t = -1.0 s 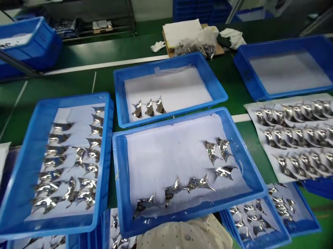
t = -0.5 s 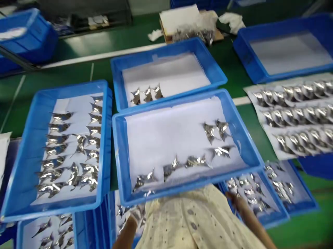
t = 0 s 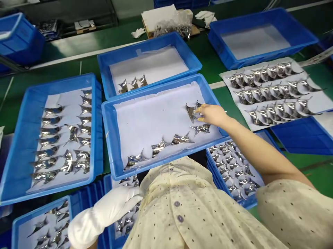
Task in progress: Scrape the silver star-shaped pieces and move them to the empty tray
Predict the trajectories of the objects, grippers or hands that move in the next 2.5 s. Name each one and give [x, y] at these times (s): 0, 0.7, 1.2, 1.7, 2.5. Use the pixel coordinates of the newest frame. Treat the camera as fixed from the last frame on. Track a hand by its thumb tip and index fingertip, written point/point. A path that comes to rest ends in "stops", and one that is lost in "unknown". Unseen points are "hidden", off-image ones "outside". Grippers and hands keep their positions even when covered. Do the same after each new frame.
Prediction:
silver star-shaped metal piece: [191, 112] [142, 107] [146, 111] [146, 110] [136, 110]
right hand: [200, 117]/[197, 113] [150, 111]/[150, 100] [147, 107]/[149, 110] [148, 105]/[149, 108] [146, 120]/[144, 116]

